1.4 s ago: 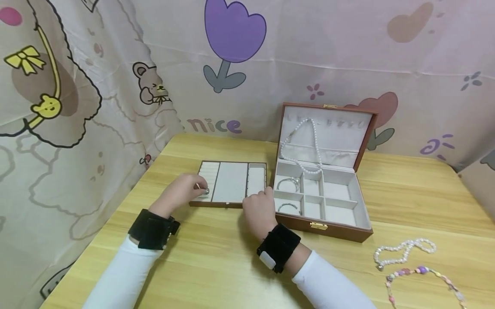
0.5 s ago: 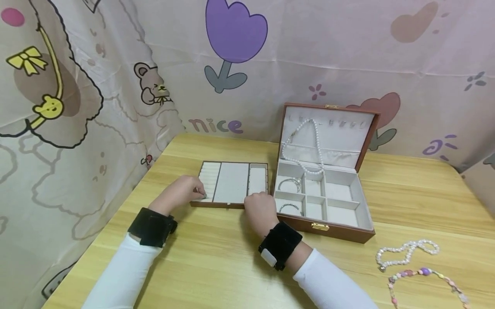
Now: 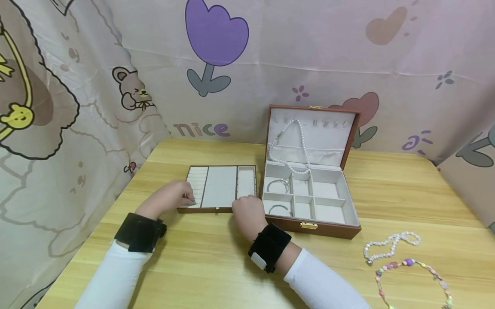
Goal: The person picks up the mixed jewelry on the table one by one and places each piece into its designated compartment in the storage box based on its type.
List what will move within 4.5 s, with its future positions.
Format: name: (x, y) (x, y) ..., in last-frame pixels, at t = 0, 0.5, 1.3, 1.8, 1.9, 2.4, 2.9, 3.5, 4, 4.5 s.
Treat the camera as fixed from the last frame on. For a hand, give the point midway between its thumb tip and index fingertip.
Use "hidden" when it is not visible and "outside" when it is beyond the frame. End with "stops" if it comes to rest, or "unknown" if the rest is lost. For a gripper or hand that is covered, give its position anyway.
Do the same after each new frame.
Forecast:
white pearl necklace with pendant: (391, 245) (391, 245) (391, 245) (391, 245) (391, 245) (391, 245) (382, 248) (381, 250) (388, 214) (379, 189)
left hand: (183, 206) (184, 206) (186, 205) (188, 206) (191, 205) (249, 208) (254, 212) (253, 211) unknown
right hand: (238, 212) (239, 213) (241, 215) (297, 208) (311, 209) (345, 212) (375, 247) (384, 239) (400, 202) (386, 170)

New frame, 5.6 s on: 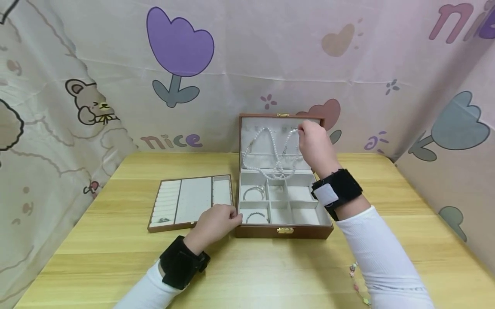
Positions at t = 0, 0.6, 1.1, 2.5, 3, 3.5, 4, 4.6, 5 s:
white pearl necklace with pendant: (288, 155) (281, 149) (275, 148) (278, 151) stops
right hand: (296, 130) (288, 121) (286, 120) (286, 128) (286, 133) (295, 161) (298, 181) (315, 207) (328, 224)

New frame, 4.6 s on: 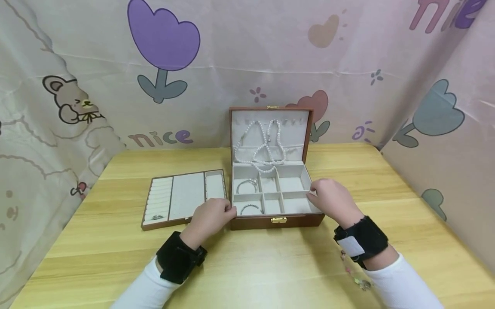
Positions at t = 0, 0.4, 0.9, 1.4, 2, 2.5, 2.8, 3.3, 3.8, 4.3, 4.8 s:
colorful bead necklace: (353, 270) (353, 270) (353, 270) (354, 265) (352, 260) (356, 247) (349, 238) (316, 203) (299, 177) (293, 156) (285, 148)
right hand: (308, 197) (320, 212) (343, 232) (347, 242) (349, 239) (355, 225) (355, 214) (332, 181) (311, 148) (298, 129) (288, 123)

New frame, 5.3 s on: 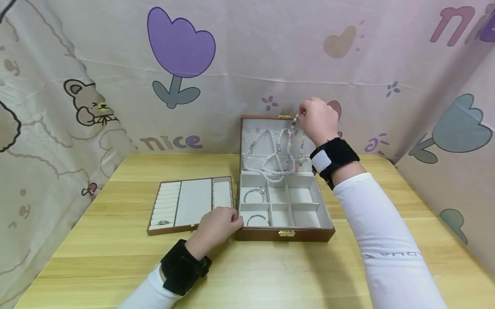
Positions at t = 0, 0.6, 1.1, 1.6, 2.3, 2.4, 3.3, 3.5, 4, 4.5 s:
right hand: (298, 114) (296, 115) (297, 123) (294, 130) (274, 182) (274, 181) (273, 167) (272, 168) stops

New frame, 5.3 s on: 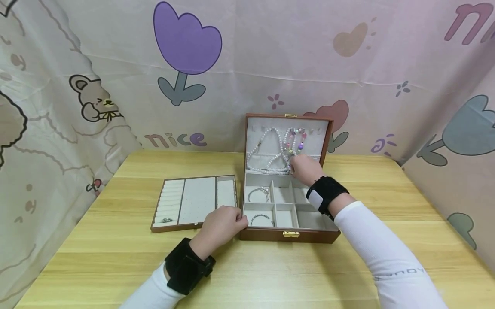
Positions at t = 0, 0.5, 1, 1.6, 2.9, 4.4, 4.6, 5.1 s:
silver ring: (167, 220) (167, 220) (167, 220) (167, 220) (156, 218) (163, 240) (178, 241) (212, 237)
brown jewelry tray with white lining: (196, 202) (196, 202) (196, 202) (196, 202) (191, 203) (207, 214) (221, 216) (254, 215)
left hand: (233, 225) (233, 226) (179, 212) (145, 219) (135, 219) (132, 242) (146, 242) (183, 236)
right hand: (293, 172) (287, 175) (221, 199) (213, 206) (219, 204) (261, 215) (273, 220) (300, 222)

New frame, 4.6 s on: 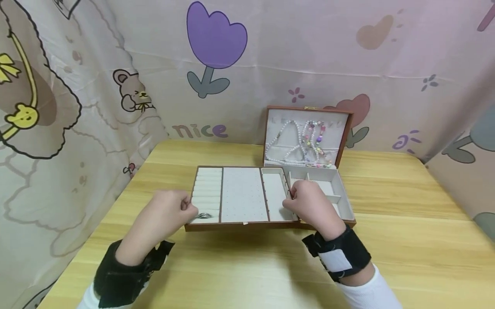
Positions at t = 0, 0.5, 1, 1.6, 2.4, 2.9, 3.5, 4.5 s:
silver ring: (204, 215) (233, 215) (259, 214) (278, 208) (277, 200) (277, 199) (276, 201) (276, 205)
brown jewelry tray with white lining: (243, 197) (271, 198) (296, 200) (309, 194) (305, 188) (305, 187) (304, 189) (304, 191)
left hand: (177, 214) (209, 211) (237, 210) (257, 205) (258, 198) (259, 196) (258, 197) (257, 144)
right hand: (290, 204) (316, 208) (340, 211) (351, 205) (344, 198) (343, 197) (342, 197) (345, 159)

